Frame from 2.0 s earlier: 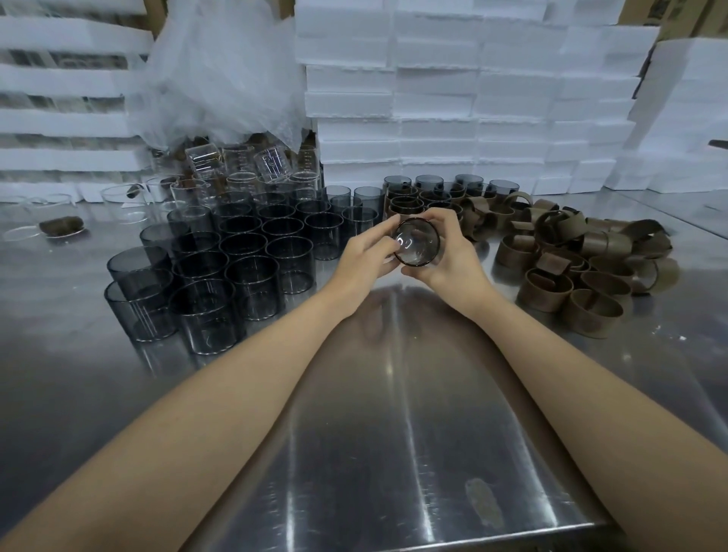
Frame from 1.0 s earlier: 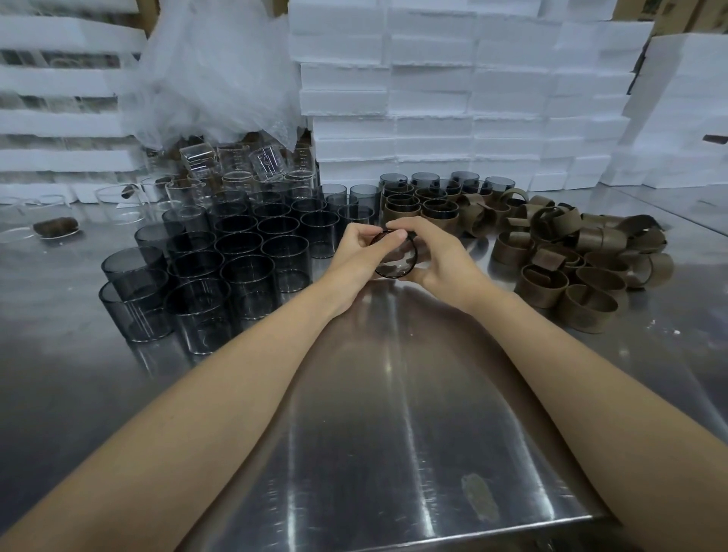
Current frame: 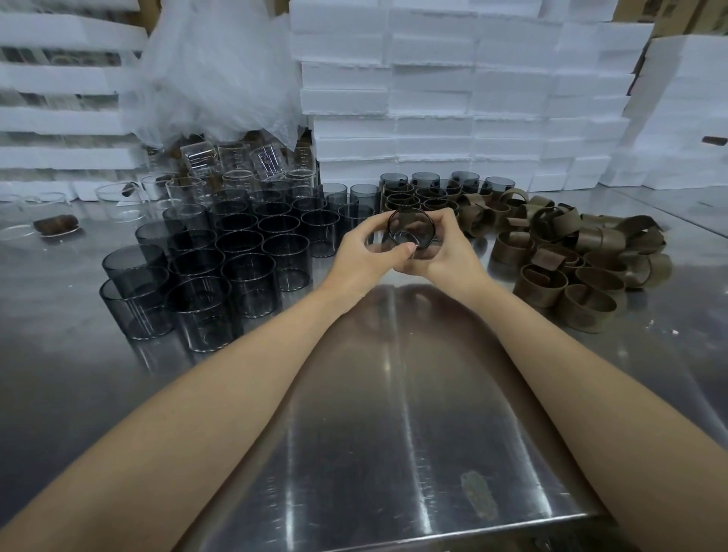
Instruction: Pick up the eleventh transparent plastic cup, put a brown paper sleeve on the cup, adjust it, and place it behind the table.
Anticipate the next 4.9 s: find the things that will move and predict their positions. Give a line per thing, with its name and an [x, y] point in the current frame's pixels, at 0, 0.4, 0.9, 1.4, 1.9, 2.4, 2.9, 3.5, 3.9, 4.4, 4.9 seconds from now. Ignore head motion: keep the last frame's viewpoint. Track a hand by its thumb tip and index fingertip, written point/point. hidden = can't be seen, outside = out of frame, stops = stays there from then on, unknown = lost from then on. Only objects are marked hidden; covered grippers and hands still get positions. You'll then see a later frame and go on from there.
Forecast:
smoky transparent plastic cup: [408, 233] [410, 239] [401, 242] [401, 239] [398, 243] [389, 240] [389, 242] [399, 241] [393, 236] [399, 235] [397, 245]
left hand: [410, 249]/[399, 218] [393, 237]/[397, 221] [373, 213]/[388, 225] [419, 245]/[405, 206] [378, 207]/[407, 220] [416, 230]/[398, 228] [368, 209]/[395, 221] [408, 229]/[411, 219] [400, 221]/[397, 208] [389, 217]/[402, 211] [434, 242]/[425, 197]
right hand: [393, 264]/[417, 223] [396, 271]/[419, 227] [390, 273]/[410, 231] [412, 218]/[384, 243] [406, 227]/[386, 261] [404, 221]/[377, 257] [406, 222]/[381, 261] [413, 219]/[386, 256] [381, 268]/[391, 245] [381, 254]/[389, 243] [401, 241]/[403, 210]

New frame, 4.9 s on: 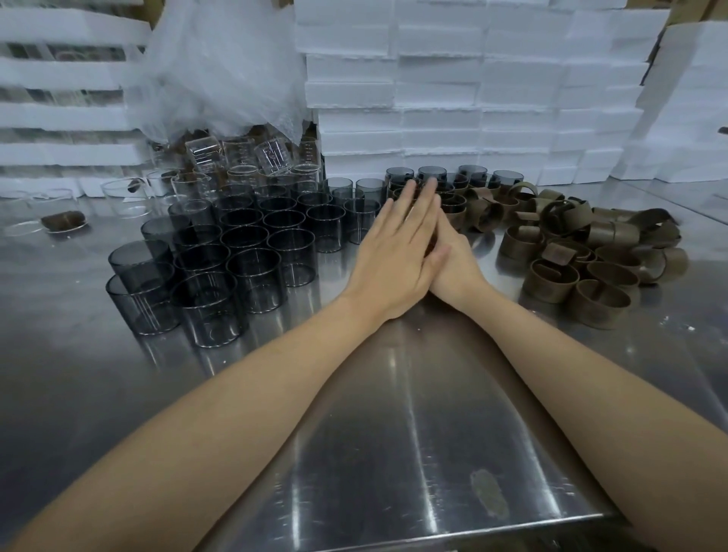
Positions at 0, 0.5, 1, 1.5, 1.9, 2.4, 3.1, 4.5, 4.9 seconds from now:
smoky transparent plastic cup: [404, 240] [402, 249] [401, 223] [414, 231] [420, 226] [415, 225] [407, 239] stops
brown paper sleeve: [522, 241] [522, 241] [522, 241] [522, 241] [522, 241] [522, 241] [526, 241] [457, 211] [463, 195]
left hand: [442, 236]/[432, 191] [373, 198]/[401, 208] [405, 207]/[384, 222] [413, 228]/[401, 234] [404, 218]/[400, 226] [431, 238]/[400, 228] [409, 214]/[404, 214] [397, 222]/[408, 224] [392, 228]/[399, 218]
right hand: [407, 235]/[410, 205] [405, 277]/[415, 244] [417, 258]/[427, 188] [395, 266]/[424, 196] [389, 248]/[436, 190] [401, 252]/[412, 224] [466, 242]/[494, 220] [470, 198]/[449, 222] [472, 189]/[449, 203]

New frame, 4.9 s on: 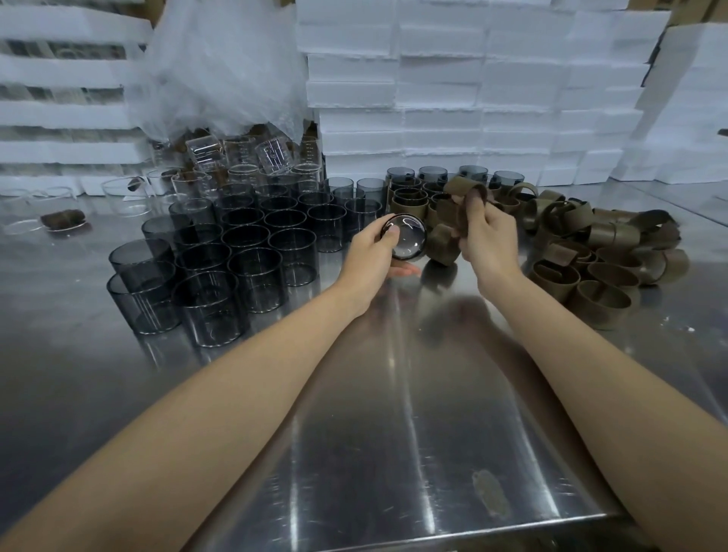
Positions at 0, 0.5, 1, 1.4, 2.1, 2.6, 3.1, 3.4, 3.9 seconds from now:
brown paper sleeve: [465, 196] [447, 193] [424, 219] [422, 222] [405, 220] stops
left hand: [393, 228]/[400, 218] [403, 231]/[400, 218] [390, 203]/[410, 215] [420, 227]/[425, 222] [399, 224]/[398, 220] [391, 233]/[394, 217] [388, 234]/[398, 218] [385, 234]/[395, 218] [391, 226]/[394, 220]
right hand: [474, 189]/[451, 203] [441, 217]/[451, 184] [435, 214]/[428, 193] [446, 221]/[423, 185] [422, 214]/[415, 199] [423, 222]/[412, 206] [427, 219]/[410, 212] [429, 219]/[411, 211] [423, 213]/[420, 214]

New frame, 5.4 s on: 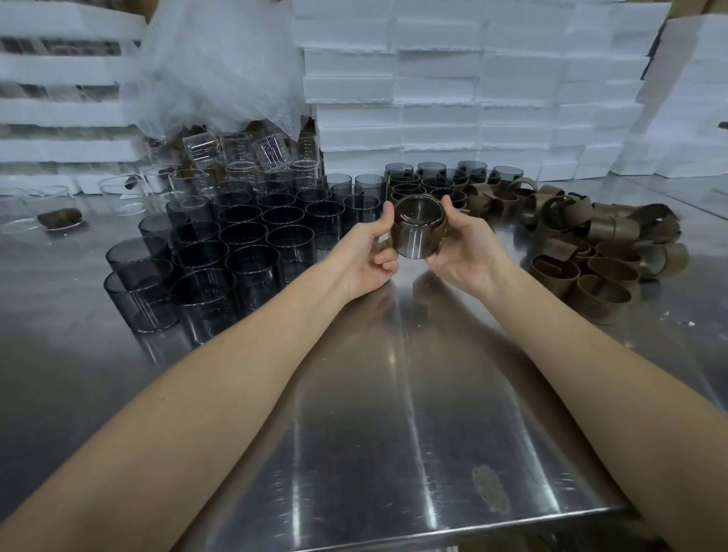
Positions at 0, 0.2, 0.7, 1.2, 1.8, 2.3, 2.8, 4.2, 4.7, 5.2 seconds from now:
smoky transparent plastic cup: [417, 224] [417, 224] [410, 225] [405, 233] [399, 235] [400, 242] [399, 240] [401, 236] [399, 232] [415, 214]
brown paper sleeve: [417, 236] [417, 236] [414, 225] [405, 238] [399, 238] [399, 247] [398, 245] [399, 247] [398, 242] [415, 222]
left hand: [396, 205]/[398, 225] [395, 208]/[396, 223] [396, 217]/[393, 199] [389, 261]/[396, 214] [401, 267]/[390, 220] [395, 270]/[389, 229] [395, 270]/[389, 228] [402, 259]/[384, 209] [387, 250]/[389, 222] [399, 268]/[408, 265]
right hand: [436, 197]/[414, 200] [436, 199]/[418, 200] [401, 248]/[414, 201] [424, 266]/[409, 218] [429, 254]/[411, 214] [424, 260]/[412, 222] [422, 260]/[412, 222] [425, 253]/[421, 237] [456, 238]/[476, 209] [410, 264]/[390, 239]

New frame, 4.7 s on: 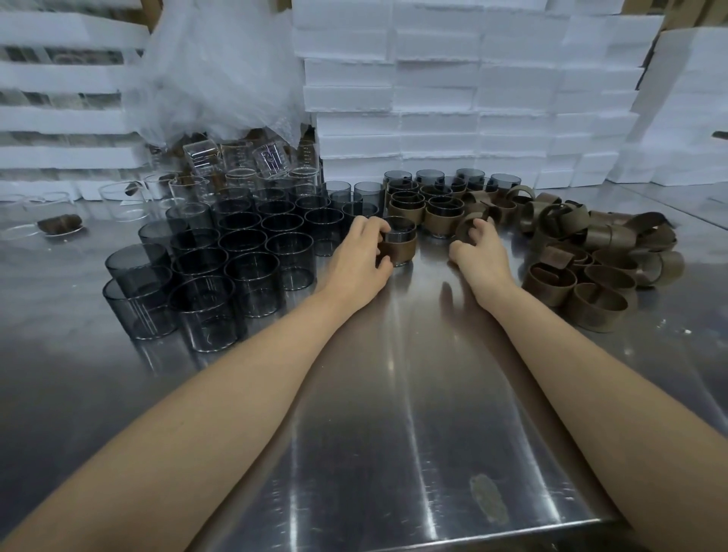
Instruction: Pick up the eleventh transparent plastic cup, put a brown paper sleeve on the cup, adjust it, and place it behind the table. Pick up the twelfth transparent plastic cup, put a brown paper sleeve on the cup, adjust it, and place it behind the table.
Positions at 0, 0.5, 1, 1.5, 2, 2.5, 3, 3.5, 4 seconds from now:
smoky transparent plastic cup: [397, 240] [413, 222] [441, 209] stops
brown paper sleeve: [397, 249] [413, 230] [438, 224] stops
smoky transparent plastic cup: [359, 212] [359, 212] [359, 212] [369, 230] [410, 244] [419, 224] [421, 230] [412, 240] [400, 244]
left hand: [386, 257]/[387, 229] [398, 275]/[406, 272] [389, 265]/[385, 229] [384, 260]/[386, 237] [402, 259]/[415, 240] [392, 234]/[401, 207] [395, 227]/[404, 206] [398, 222]/[392, 227] [403, 226]/[386, 229]
right hand: [454, 245]/[474, 217] [409, 271]/[388, 246] [404, 260]/[412, 227] [408, 265]/[413, 266] [397, 269]/[416, 219] [397, 252]/[423, 208] [400, 261]/[424, 212] [401, 268]/[413, 215] [403, 268]/[401, 219]

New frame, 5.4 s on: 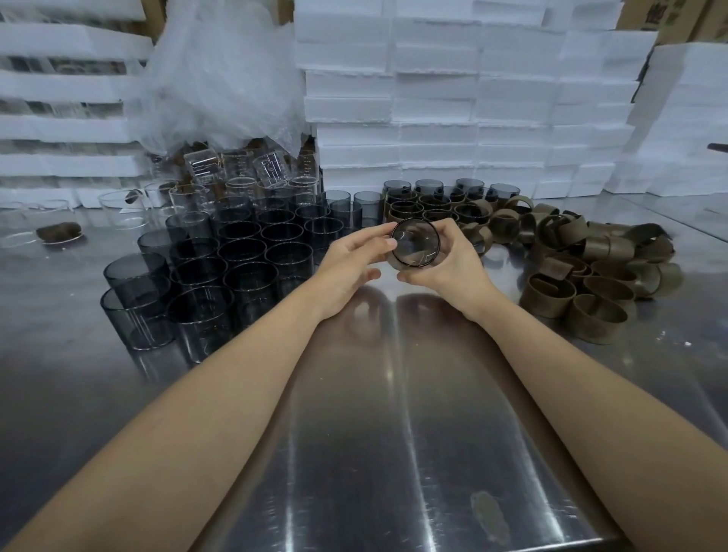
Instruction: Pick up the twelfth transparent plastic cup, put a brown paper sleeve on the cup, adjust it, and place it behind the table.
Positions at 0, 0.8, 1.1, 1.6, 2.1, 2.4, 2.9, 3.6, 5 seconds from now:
smoky transparent plastic cup: [414, 245] [404, 238] [407, 239] [404, 243] [393, 245] [391, 249] [420, 237] [390, 264] [418, 238]
left hand: [396, 243]/[402, 226] [419, 243]/[396, 201] [426, 258]/[413, 212] [386, 217]/[400, 216] [418, 238]/[400, 224] [375, 212]/[393, 228] [373, 240]/[392, 201] [361, 206]/[386, 213] [395, 226]/[426, 237]
right hand: [397, 277]/[417, 235] [420, 217]/[381, 243] [420, 219]/[378, 246] [417, 218]/[395, 259] [408, 221]/[376, 257] [399, 225]/[371, 258] [402, 255]/[431, 241] [387, 293]/[398, 259] [391, 280]/[400, 241]

